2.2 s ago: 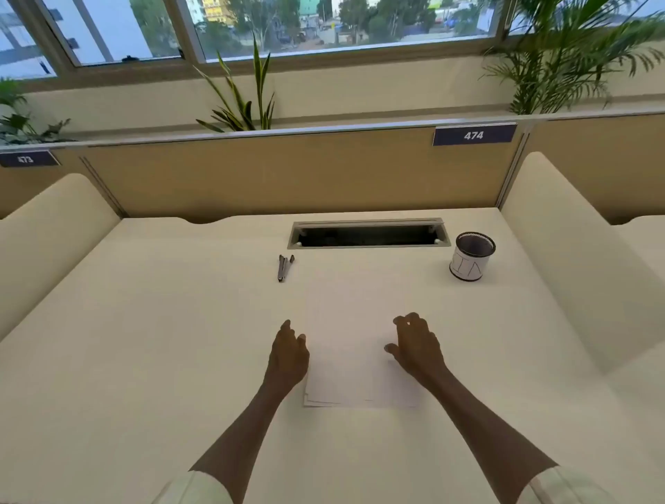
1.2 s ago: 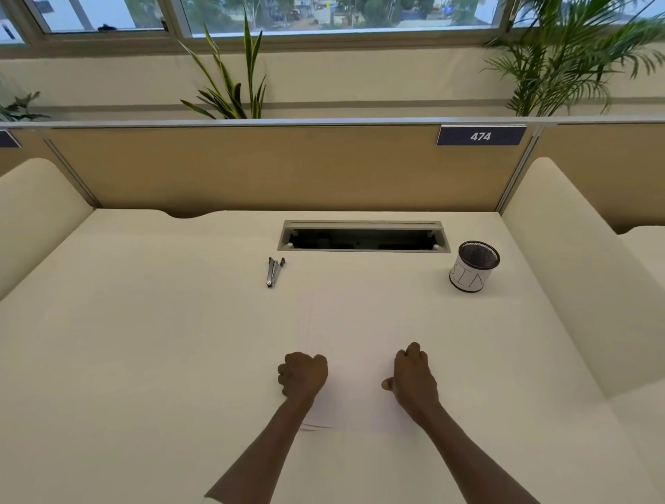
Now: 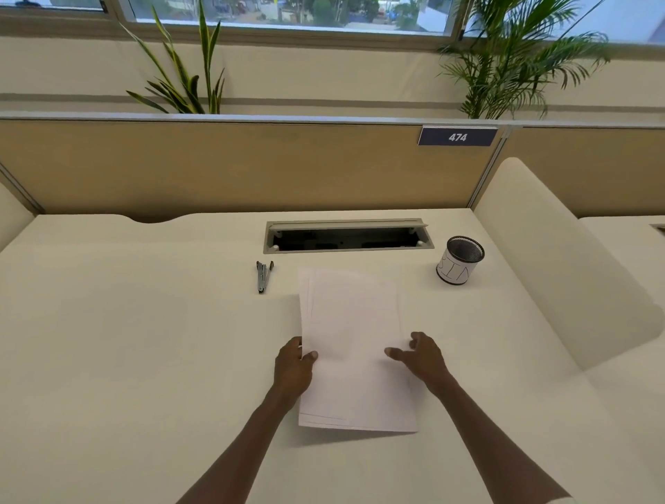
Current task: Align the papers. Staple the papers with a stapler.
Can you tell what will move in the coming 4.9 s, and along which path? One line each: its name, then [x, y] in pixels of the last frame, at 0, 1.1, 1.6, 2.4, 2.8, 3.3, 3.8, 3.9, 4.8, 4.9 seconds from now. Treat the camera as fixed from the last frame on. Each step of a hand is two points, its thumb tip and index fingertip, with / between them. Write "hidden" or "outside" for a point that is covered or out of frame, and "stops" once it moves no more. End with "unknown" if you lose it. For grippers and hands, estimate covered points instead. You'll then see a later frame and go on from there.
stack of white papers: [353, 349] [361, 279] [357, 278] [362, 279] [363, 279] [364, 279] [348, 279] [340, 289] [255, 318] [250, 319]
left hand: [313, 354]/[313, 348] [323, 283]/[303, 270] [324, 278]/[304, 266] [312, 276]/[312, 277] [316, 279]/[313, 276] [318, 282]/[314, 282] [302, 282]/[299, 284] [294, 285]/[287, 286] [245, 240]/[249, 241] [239, 245]/[242, 246]
right hand: [385, 350]/[411, 338] [385, 278]/[393, 265] [383, 272]/[391, 260] [388, 276]/[392, 263] [385, 279]/[394, 265] [386, 278]/[392, 266] [388, 250]/[382, 247] [381, 247]/[374, 246] [278, 269]/[278, 279] [270, 271]/[275, 283]

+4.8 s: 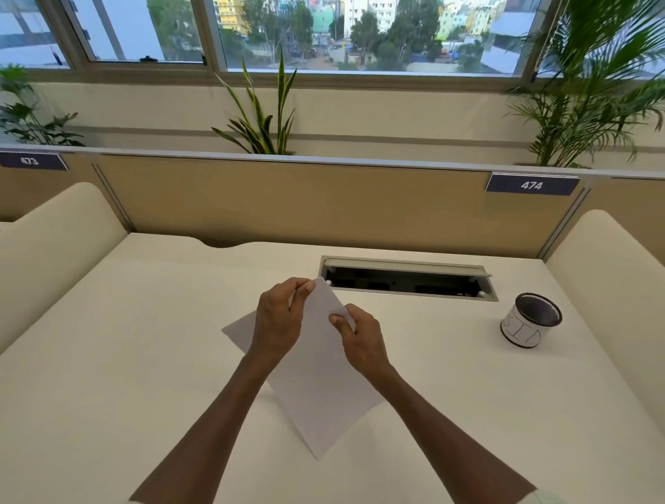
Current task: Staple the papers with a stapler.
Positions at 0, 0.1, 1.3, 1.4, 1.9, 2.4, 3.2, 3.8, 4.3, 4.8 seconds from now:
stack of white papers: [310, 364] [305, 364] [280, 357] [281, 354] [285, 346] [287, 343] [299, 336] [297, 336] [298, 336] [289, 338]
small metal stapler: hidden hidden [316, 299] [319, 295] [336, 281] [329, 275] [331, 271] [332, 268] [331, 270] [326, 279]
left hand: [308, 283]/[311, 283] [301, 287]/[303, 287] [270, 292]/[273, 291] [273, 289]/[276, 287] [287, 277]/[286, 276] [295, 271]/[294, 272] [302, 268]/[302, 264] [303, 266]/[303, 261] [302, 267]/[303, 264] [293, 272]/[293, 269]
right hand: [335, 313]/[334, 323] [327, 314]/[329, 326] [321, 311]/[325, 301] [320, 304]/[328, 292] [331, 270]/[329, 281] [313, 286]/[319, 270] [316, 282]/[320, 265] [317, 277]/[320, 264] [316, 273]/[319, 261] [319, 290]/[317, 268]

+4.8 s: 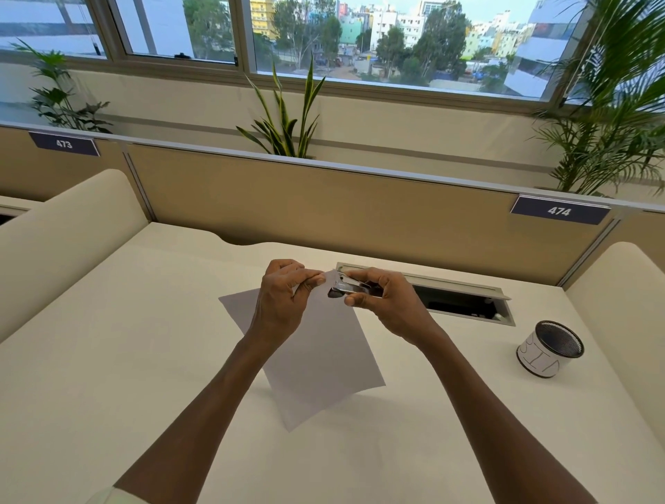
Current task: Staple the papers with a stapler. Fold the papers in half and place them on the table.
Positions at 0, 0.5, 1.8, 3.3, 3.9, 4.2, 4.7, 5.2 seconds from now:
stack of white papers: [308, 343] [292, 344] [310, 337] [441, 325] [447, 304] [466, 318] [447, 320] [481, 326]
small metal stapler: [351, 287] [354, 298] hidden hidden hidden hidden hidden [392, 374]
left hand: [318, 276]/[317, 274] [298, 279]/[299, 279] [316, 274]/[316, 273] [355, 231]/[372, 248] [486, 284]/[447, 240] [469, 256]/[452, 231] [420, 235]/[443, 243] [440, 207]/[475, 229]
right hand: [343, 297]/[343, 275] [351, 306]/[355, 317] [343, 284]/[330, 293] [510, 267]/[508, 257] [481, 259]/[474, 253] [445, 269]/[440, 248] [520, 239]/[526, 223] [565, 248]/[537, 235]

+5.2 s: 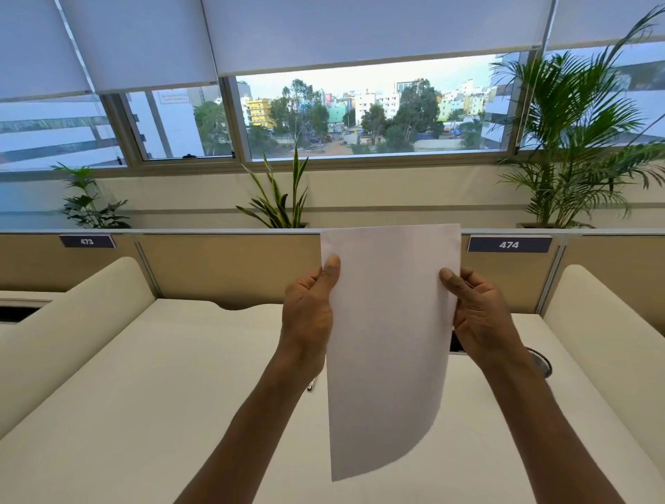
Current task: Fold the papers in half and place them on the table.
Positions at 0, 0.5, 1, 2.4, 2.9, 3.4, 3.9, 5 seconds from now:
stack of white papers: [390, 343] [390, 329] [392, 330] [353, 363] [316, 359] [263, 370] [237, 356] [271, 337]
left hand: [335, 258]/[361, 270] [325, 252]/[350, 278] [331, 255]/[357, 265] [293, 348]/[307, 354] [258, 358]/[256, 352] [212, 371]/[208, 367] [196, 352]/[193, 350] [238, 330]/[237, 329]
right hand: [445, 275]/[437, 268] [451, 276]/[447, 271] [450, 276]/[450, 267] [394, 358]/[393, 343] [367, 379]/[370, 369] [317, 381]/[316, 373] [277, 360]/[281, 353] [300, 340]/[302, 340]

